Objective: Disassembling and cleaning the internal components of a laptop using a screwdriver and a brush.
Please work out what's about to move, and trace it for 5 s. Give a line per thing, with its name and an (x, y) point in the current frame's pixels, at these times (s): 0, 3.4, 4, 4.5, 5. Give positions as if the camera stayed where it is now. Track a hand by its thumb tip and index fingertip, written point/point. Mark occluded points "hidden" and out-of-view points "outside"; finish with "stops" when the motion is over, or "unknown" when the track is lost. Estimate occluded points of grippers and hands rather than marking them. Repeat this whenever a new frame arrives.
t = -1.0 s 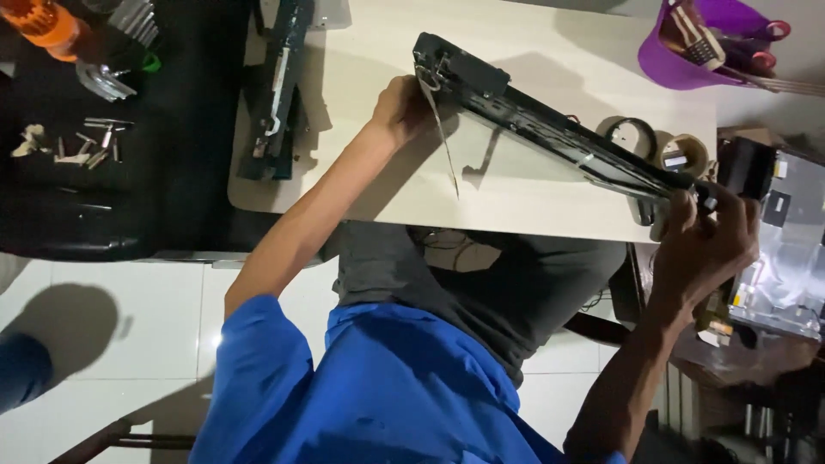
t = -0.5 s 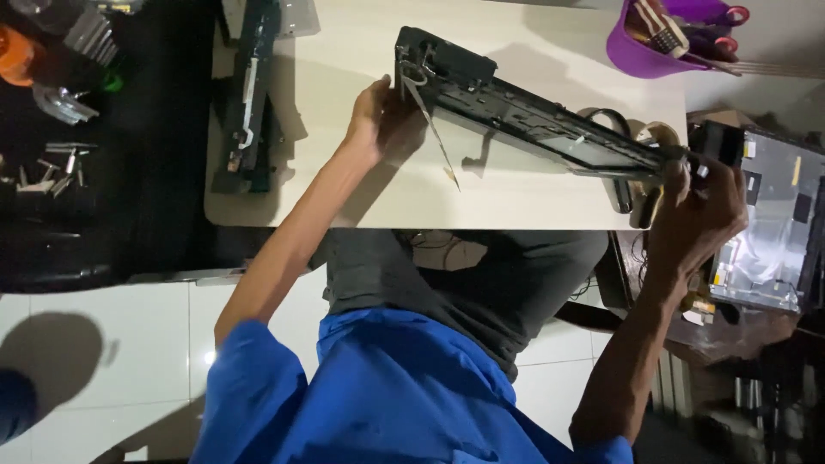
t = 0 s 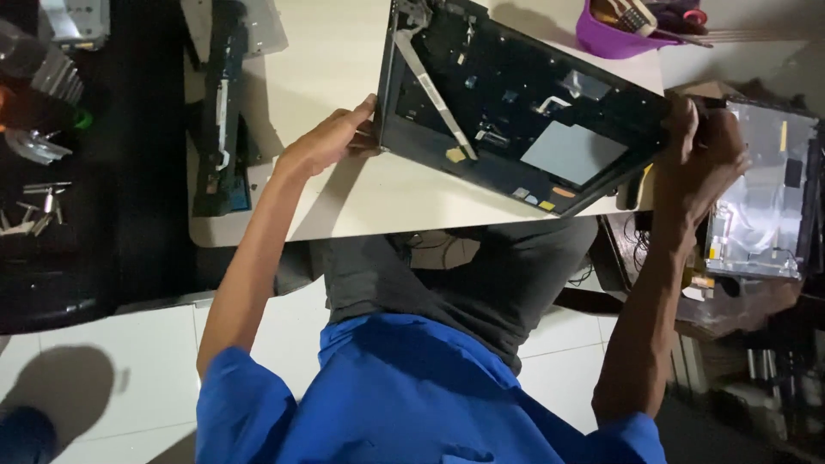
black laptop base: (516, 110) (435, 159) (414, 177) (410, 168) (413, 153)
left hand: (375, 95)/(396, 130) (411, 127)/(418, 97) (391, 245)/(382, 206) (316, 226)/(294, 207) (364, 260)/(320, 212)
right hand: (686, 100)/(678, 126) (439, 277)/(431, 285) (482, 234)/(481, 232) (346, 229)/(351, 221) (335, 239)/(337, 219)

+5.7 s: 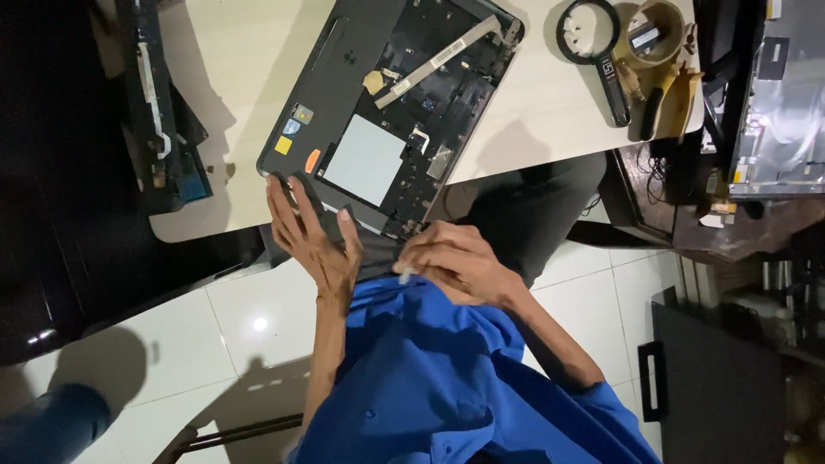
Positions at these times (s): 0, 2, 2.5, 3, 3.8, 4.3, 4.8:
black laptop base: (389, 97) (391, 104) (393, 113) (391, 116) (384, 124) (385, 120) (388, 114)
left hand: (344, 211)/(294, 179) (365, 97)/(334, 54) (363, 95)/(335, 54) (378, 111)/(353, 67) (456, 165)/(444, 134) (464, 156)/(446, 127) (470, 143)/(447, 123)

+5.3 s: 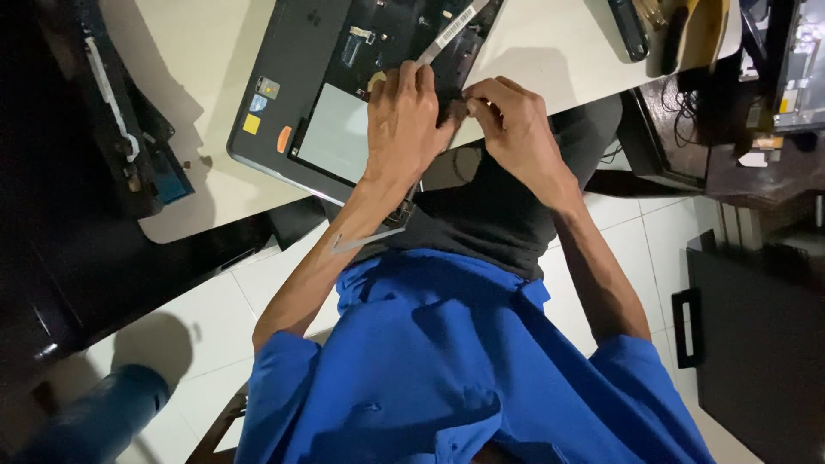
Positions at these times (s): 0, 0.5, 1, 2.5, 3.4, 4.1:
black laptop base: (361, 71) (360, 74) (353, 78) (356, 96) (365, 103) (359, 95)
small red-handled screwdriver: (467, 99) (462, 101) (463, 96) (440, 146) (443, 144) (436, 145)
left hand: (452, 98)/(424, 77) (456, 101)/(423, 89) (441, 119)/(421, 82) (444, 103)/(429, 98) (404, 99)/(403, 84) (373, 217)/(369, 196)
right hand: (476, 100)/(465, 102) (474, 96)/(473, 114) (472, 99)/(466, 107) (447, 153)/(440, 146) (444, 148)/(449, 145) (439, 150)/(439, 158)

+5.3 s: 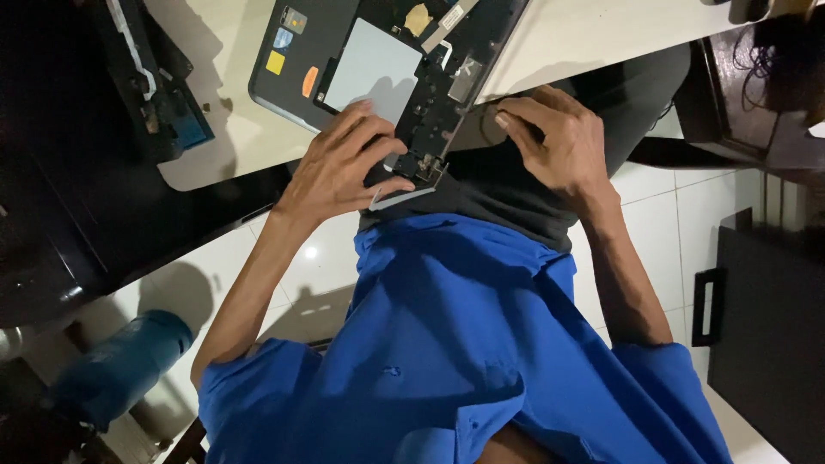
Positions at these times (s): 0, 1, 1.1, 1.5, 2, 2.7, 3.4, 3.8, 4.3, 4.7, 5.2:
small red-handled screwdriver: (492, 108) (477, 123) (473, 124) (466, 124) (469, 120) (471, 121) (468, 127) (486, 146) (474, 144) (468, 153) (462, 149)
left hand: (415, 183)/(400, 150) (449, 136)/(453, 96) (453, 138)/(453, 97) (452, 131)/(448, 97) (444, 122)/(455, 98) (393, 183)/(390, 149) (391, 172)/(388, 142) (382, 167)/(382, 138) stops
right hand: (502, 115)/(500, 109) (481, 131)/(478, 123) (479, 129)/(476, 123) (474, 131)/(477, 137) (475, 127)/(475, 128) (472, 121)/(470, 135) (482, 144)/(481, 136) (494, 152)/(492, 144) (484, 146)/(484, 140) (478, 156)/(482, 158) (472, 155)/(470, 148)

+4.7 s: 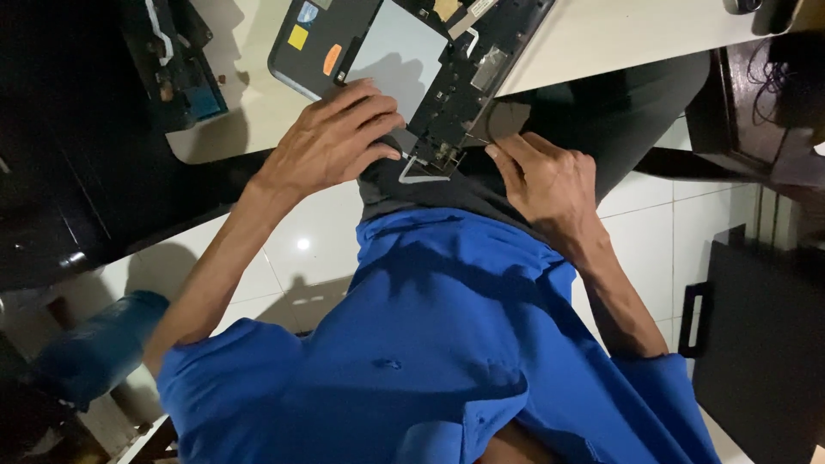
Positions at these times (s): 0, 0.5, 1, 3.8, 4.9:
black laptop base: (418, 36) (416, 38) (413, 42) (431, 43) outside
left hand: (398, 150)/(396, 118) (398, 152)/(398, 116) (396, 152)/(397, 118) (301, 216)/(308, 211) (378, 120)/(344, 82)
right hand: (495, 147)/(498, 150) (488, 147)/(485, 140) (482, 147)/(480, 151) (609, 118)/(596, 110) outside

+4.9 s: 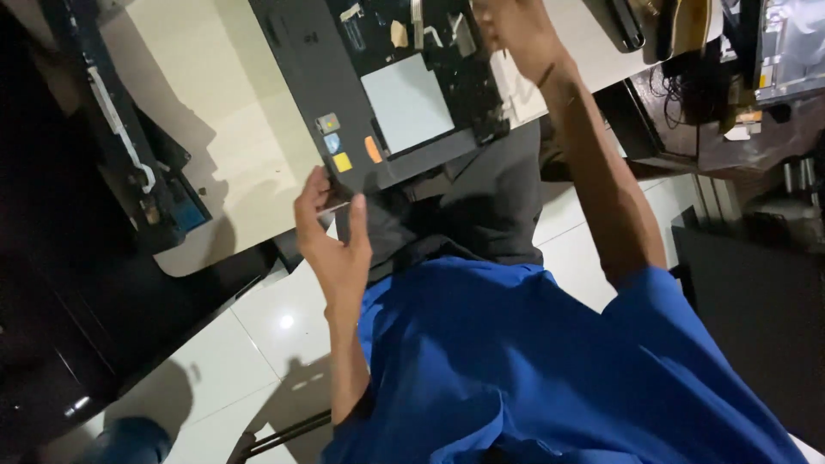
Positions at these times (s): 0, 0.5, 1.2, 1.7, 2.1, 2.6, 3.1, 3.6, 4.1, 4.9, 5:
black laptop base: (374, 58) (398, 41) stops
small red-handled screwdriver: hidden (567, 46) (526, 180) (528, 182) (514, 182) (511, 166) (505, 155) (514, 178) (526, 182) (524, 185) (518, 186)
translucent amber lighter: hidden hidden hidden hidden hidden (602, 142) (606, 145) (600, 149) (584, 160) (561, 173) (558, 180)
left hand: (353, 201)/(315, 175) (411, 218)/(414, 213) (524, 173)/(529, 175) (518, 178)/(524, 171) (497, 177)/(495, 168) (490, 169)/(492, 166) (482, 160)/(484, 153) (504, 167)/(511, 160) (522, 185)/(531, 177) (513, 193)/(535, 165) (514, 194)/(531, 164)
right hand: (512, 1)/outside (582, 80)/(543, 61) (545, 165)/(553, 152) outside unknown

